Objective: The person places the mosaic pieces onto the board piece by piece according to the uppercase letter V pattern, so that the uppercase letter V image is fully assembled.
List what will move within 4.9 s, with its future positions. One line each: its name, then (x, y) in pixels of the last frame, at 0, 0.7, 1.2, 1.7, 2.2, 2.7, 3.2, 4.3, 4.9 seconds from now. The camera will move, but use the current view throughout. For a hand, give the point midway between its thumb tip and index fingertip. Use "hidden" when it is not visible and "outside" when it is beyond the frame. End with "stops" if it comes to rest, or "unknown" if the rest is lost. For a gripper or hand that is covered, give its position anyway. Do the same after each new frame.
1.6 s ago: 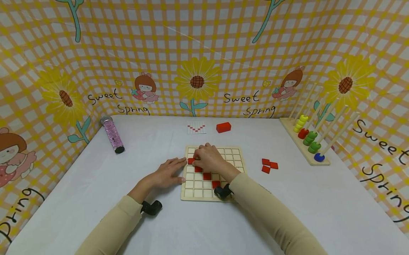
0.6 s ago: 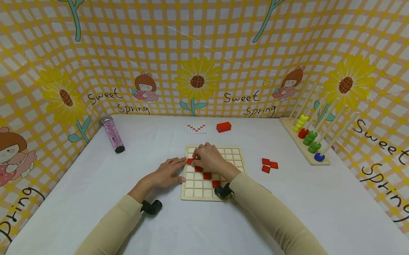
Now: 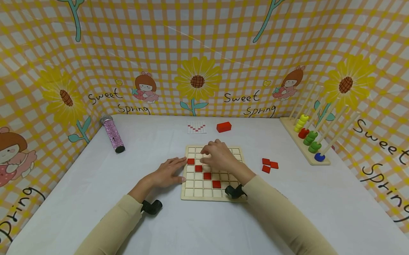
right hand: (212, 157) (233, 157) (248, 157) (266, 158) (282, 162) (285, 164) (286, 165) (286, 166) (282, 166)

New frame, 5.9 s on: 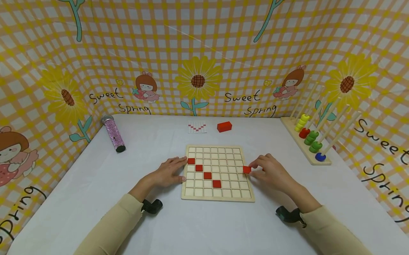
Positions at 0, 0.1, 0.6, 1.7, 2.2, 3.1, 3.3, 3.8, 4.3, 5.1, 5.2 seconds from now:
red square mosaic tile: (247, 170) (245, 170) (234, 173) (225, 176) stops
right hand: (260, 170) (258, 170) (247, 173) (238, 175) (237, 176) (252, 170) (257, 168) (269, 167) (276, 169) (280, 170) (280, 169)

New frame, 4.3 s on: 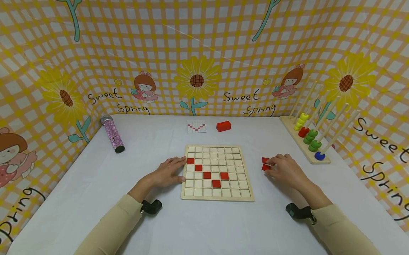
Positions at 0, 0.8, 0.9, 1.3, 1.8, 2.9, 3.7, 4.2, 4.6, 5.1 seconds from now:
red square mosaic tile: (265, 167) (265, 168) (265, 168) (265, 167) (263, 166) (244, 170) (236, 168) (233, 168) stops
right hand: (276, 168) (279, 169) (279, 169) (279, 169) (275, 168) (258, 170) (249, 168) (246, 168) stops

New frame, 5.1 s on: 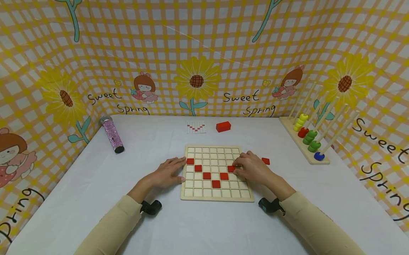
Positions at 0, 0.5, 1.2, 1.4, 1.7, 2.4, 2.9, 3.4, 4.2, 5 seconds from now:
red square mosaic tile: (266, 161) (266, 161) (266, 161) (266, 161) (266, 161) (265, 160) (265, 161) (265, 161) (264, 161) (255, 160)
right hand: (244, 169) (244, 169) (255, 163) (260, 161) (266, 159) (274, 160) (276, 161) (277, 162) (277, 162) (267, 160)

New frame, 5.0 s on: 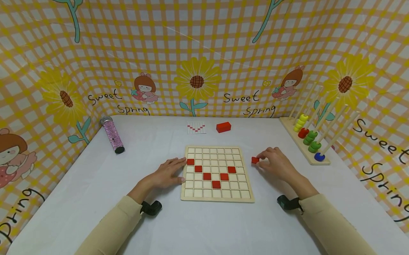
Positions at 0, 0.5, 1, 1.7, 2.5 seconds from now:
red square mosaic tile: (255, 160) (249, 161) (243, 161) (239, 162) hidden
right hand: (267, 161) (262, 161) (256, 161) (251, 162) unknown

